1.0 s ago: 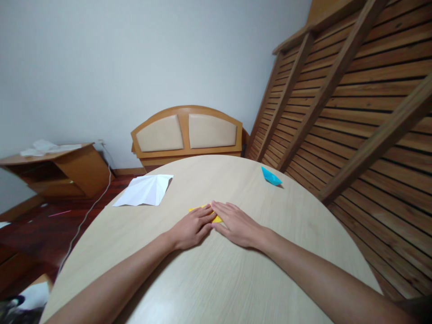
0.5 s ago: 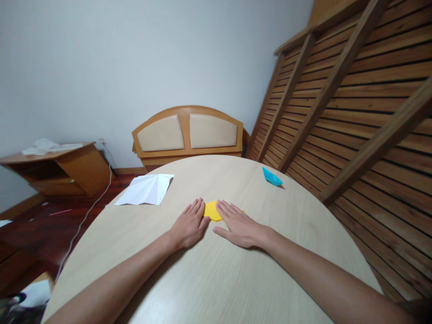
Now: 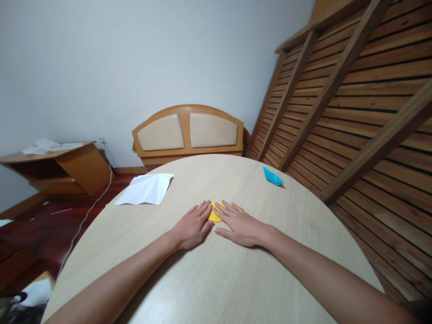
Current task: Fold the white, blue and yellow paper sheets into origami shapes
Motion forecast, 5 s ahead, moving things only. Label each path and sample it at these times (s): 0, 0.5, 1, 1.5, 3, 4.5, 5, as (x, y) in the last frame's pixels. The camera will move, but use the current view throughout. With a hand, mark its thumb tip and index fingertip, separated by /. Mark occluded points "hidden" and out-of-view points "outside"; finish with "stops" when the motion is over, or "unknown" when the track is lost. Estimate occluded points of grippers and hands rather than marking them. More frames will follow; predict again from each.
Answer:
yellow origami paper: (214, 213) (215, 212) (215, 212) (216, 212) (214, 211) (218, 221) (220, 224)
left hand: (213, 222)/(215, 205) (214, 224)/(214, 206) (212, 222)/(216, 220) (212, 222)/(214, 219) (206, 219)/(215, 217) (214, 227)/(219, 224) (215, 232)/(223, 223)
right hand: (214, 231)/(212, 208) (217, 222)/(214, 216) (220, 220)/(217, 216) (221, 220)/(220, 218) (221, 219)/(213, 215) (227, 227)/(219, 227) (223, 219)/(222, 222)

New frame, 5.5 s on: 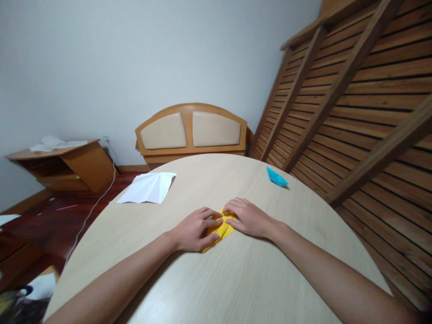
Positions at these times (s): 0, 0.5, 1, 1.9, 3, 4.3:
yellow origami paper: (223, 227) (225, 224) (226, 223) (224, 223) (224, 223) (222, 217)
left hand: (220, 238)/(228, 225) (222, 242)/(229, 228) (221, 243)/(229, 228) (217, 236)/(226, 224) (215, 232)/(226, 226) (214, 222)/(220, 217)
right hand: (226, 220)/(224, 217) (230, 214)/(223, 204) (234, 210)/(224, 199) (223, 236)/(216, 207) (226, 222)/(225, 219) (231, 217)/(222, 216)

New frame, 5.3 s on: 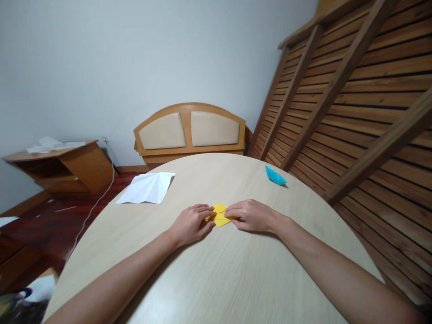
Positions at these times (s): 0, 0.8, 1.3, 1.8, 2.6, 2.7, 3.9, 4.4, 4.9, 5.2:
left hand: (213, 223)/(217, 216) (210, 215)/(215, 214) (207, 212)/(211, 212) (206, 211)/(209, 211) (208, 213)/(206, 218) (208, 213)/(206, 218) (216, 225)/(217, 224) (215, 221)/(215, 222) (210, 218)/(215, 218) (209, 220)/(217, 221)
right hand: (234, 220)/(224, 221) (232, 217)/(219, 212) (228, 214)/(217, 211) (226, 214)/(217, 209) (224, 211)/(224, 212) (223, 219)/(220, 217) (227, 220)/(222, 221) (225, 221)/(223, 222) (226, 217)/(219, 217) (227, 219)/(219, 221)

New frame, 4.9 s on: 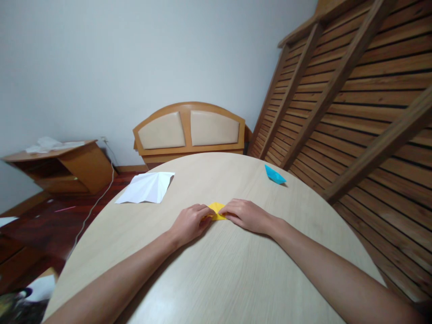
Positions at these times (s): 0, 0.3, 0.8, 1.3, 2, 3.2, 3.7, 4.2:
yellow origami paper: (217, 212) (217, 212) (218, 214) (218, 222) (220, 224) stops
left hand: (209, 217)/(215, 217) (209, 219)/(217, 220) (215, 222)/(216, 222) (214, 222)/(216, 220) (215, 222)/(221, 219) (216, 226)/(221, 222) stops
right hand: (225, 217)/(219, 216) (226, 218)/(219, 220) (227, 224)/(221, 225) (227, 231)/(216, 233) (232, 220)/(222, 224) (224, 221)/(222, 219) (224, 225)/(219, 223) (224, 234)/(216, 215)

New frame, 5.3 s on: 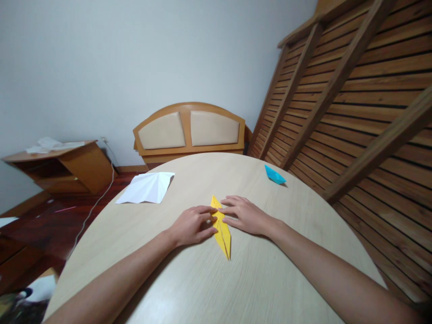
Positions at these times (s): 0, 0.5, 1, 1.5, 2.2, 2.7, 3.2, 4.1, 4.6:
left hand: (217, 231)/(218, 223) (217, 229)/(220, 228) (217, 226)/(217, 227) (217, 226)/(217, 226) stops
right hand: (223, 221)/(216, 212) (222, 219)/(223, 216) (223, 218)/(226, 218) (221, 219)/(222, 221) (223, 220)/(220, 222) (223, 220)/(220, 221) (225, 216)/(221, 216) stops

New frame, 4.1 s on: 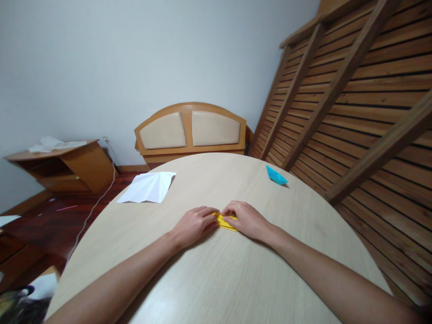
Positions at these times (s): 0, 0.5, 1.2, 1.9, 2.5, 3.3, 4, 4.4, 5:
yellow origami paper: (221, 221) (221, 221) (221, 221) (220, 222) (221, 222) (220, 222) (218, 221) (218, 219) (216, 214)
left hand: (218, 223)/(220, 222) (218, 223)/(220, 223) (217, 223)/(218, 223) (217, 220)/(213, 222) (214, 220)/(214, 222) (215, 219)/(214, 222) (214, 218)/(215, 219) (214, 219)/(216, 219) (214, 220)/(215, 207)

